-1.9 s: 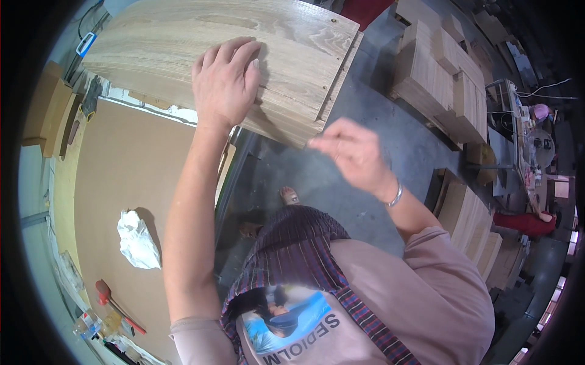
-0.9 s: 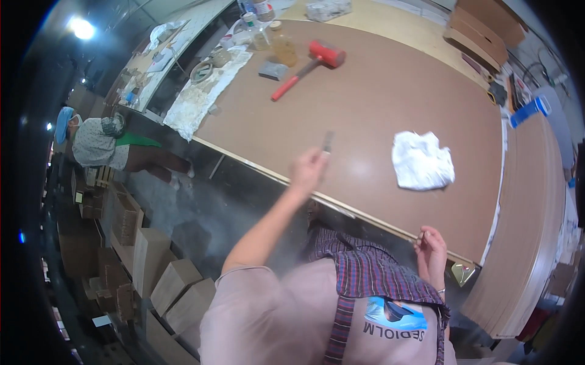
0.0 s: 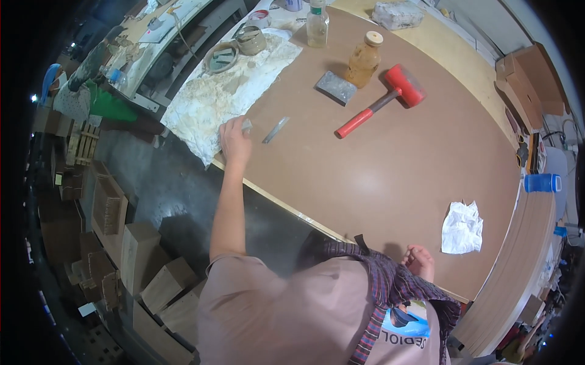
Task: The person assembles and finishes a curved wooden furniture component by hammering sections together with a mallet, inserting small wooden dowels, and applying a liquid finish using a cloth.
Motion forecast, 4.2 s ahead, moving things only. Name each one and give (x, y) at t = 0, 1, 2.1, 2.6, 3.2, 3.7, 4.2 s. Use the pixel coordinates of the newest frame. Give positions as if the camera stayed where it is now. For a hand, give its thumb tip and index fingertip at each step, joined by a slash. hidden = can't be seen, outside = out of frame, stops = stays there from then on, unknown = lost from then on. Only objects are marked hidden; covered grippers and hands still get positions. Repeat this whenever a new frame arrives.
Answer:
small gray sanding block: (245, 126) hidden hidden hidden hidden (221, 102) (407, 123)
left hand: (247, 130)/(244, 116) (441, 311)/(455, 308) (239, 81)/(237, 75) (237, 85)/(238, 82) (231, 81)/(224, 76) (223, 106)/(217, 104) (367, 113)/(380, 115)
right hand: (416, 248)/(411, 247) (440, 304)/(442, 302) (408, 259)/(406, 257) (403, 261)/(402, 260) (400, 264)/(398, 263) (400, 262)/(397, 261) (398, 268)/(396, 266)

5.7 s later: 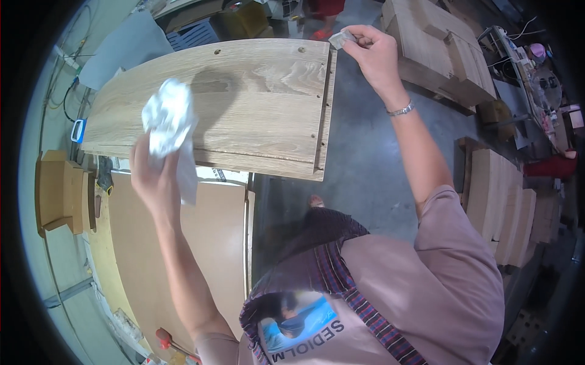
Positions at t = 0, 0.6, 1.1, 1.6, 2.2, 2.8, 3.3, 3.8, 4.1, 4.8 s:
white cloth: (171, 123) (194, 95) (193, 91) (195, 90) (198, 89) (197, 90) (198, 87) (197, 106) (180, 123) (180, 123)
small gray sanding block: (341, 39) (333, 93) (332, 161) (342, 61) (336, 161) (335, 188) (332, 189) (295, 225) (238, 295) outside
left hand: (171, 150)/(153, 130) (201, 103)/(183, 90) (199, 101)/(181, 88) unknown
right hand: (344, 43)/(345, 34) (338, 97)/(334, 86) (339, 160)/(332, 152) (344, 61)/(345, 53) (343, 159)/(334, 148) (343, 187)/(330, 174) (338, 190)/(332, 178) (308, 222)/(301, 201) (257, 278)/(247, 261) (238, 296)/(235, 293)

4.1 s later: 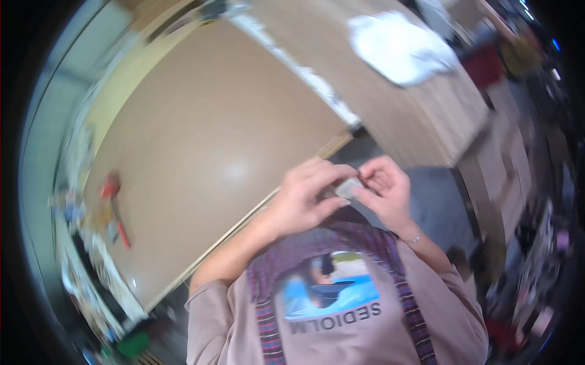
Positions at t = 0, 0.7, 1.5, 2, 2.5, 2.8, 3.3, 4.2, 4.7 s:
white cloth: (400, 47) (400, 47) (400, 47) (400, 47) (400, 47) (409, 52) (387, 53) (216, 122) (216, 133)
small gray sanding block: (348, 188) (131, 273) (121, 278) hidden hidden hidden hidden hidden hidden
left hand: (343, 201)/(350, 174) (138, 270)/(136, 270) (134, 219)/(128, 214) (184, 187)/(185, 179) (247, 159)/(250, 154) (383, 71)/(383, 60) (375, 57)/(369, 50) (196, 142)/(199, 139) (190, 149)/(181, 140)
right hand: (356, 191)/(367, 170) (265, 201)/(265, 196) (398, 178)/(408, 180) (439, 156)/(441, 163) (436, 162)/(438, 164) (444, 172)/(443, 165) (429, 163)/(437, 165) (438, 168)/(439, 167) (434, 163)/(440, 164)

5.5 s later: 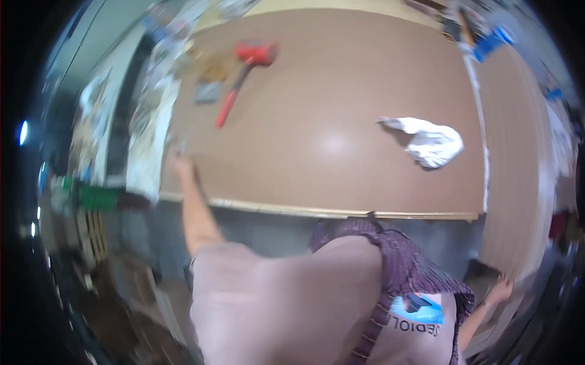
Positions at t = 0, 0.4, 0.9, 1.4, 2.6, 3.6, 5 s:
thin metal blade: (184, 145) (236, 163) (336, 198) (438, 233) (495, 279) (505, 284) (492, 272)
left hand: (187, 152)/(183, 151) (203, 121)/(199, 120) (258, 103)/(261, 100) (434, 242)/(435, 236) (493, 281)/(493, 279) (502, 285)/(502, 286) (492, 274)/(490, 275)
right hand: (507, 277)/(505, 275) (500, 280)/(498, 281) (501, 280)/(500, 281) (521, 252)/(524, 245) (516, 248)/(518, 242) stops

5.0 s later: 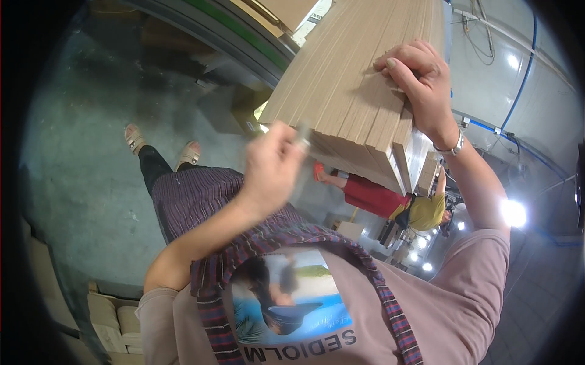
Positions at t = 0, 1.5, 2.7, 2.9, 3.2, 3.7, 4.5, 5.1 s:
thin metal blade: (303, 135) (260, 126) (286, 116) (298, 141) (302, 139) (291, 124) (298, 133) (312, 139)
left hand: (302, 143)/(296, 146) (263, 126)/(255, 131) (299, 128)/(300, 112) (294, 139)/(302, 122) (300, 135)/(307, 119) (299, 127)/(298, 117) (291, 138)/(296, 131) (306, 152)/(307, 144)

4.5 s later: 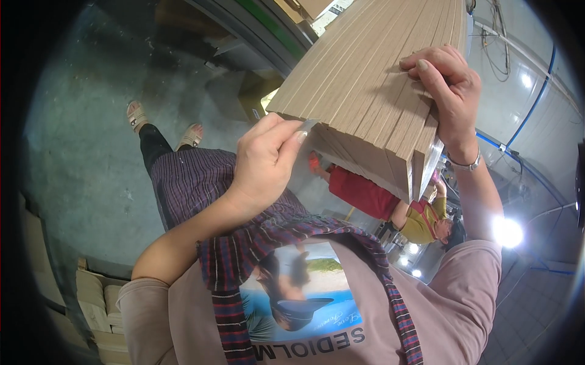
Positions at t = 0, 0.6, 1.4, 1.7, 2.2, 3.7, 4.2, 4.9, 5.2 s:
thin metal blade: (306, 129) (321, 137) (305, 129) (302, 128) (299, 122) (362, 154) (369, 118) (397, 104) (396, 120)
left hand: (298, 133)/(304, 126) (313, 150)/(315, 142) (300, 138)/(298, 136) (299, 136)/(298, 135) (296, 133)/(296, 137) (360, 162)/(405, 125) (382, 151)/(384, 113) (390, 158)/(378, 123) (406, 127)/(384, 116)
right hand: (419, 66)/(413, 68) (417, 67)/(412, 69) (418, 65)/(411, 68) (419, 64)/(413, 68) (419, 64)/(411, 67) (390, 190)/(429, 167) (409, 184)/(428, 167) (410, 180)/(429, 166) (410, 179)/(428, 167)

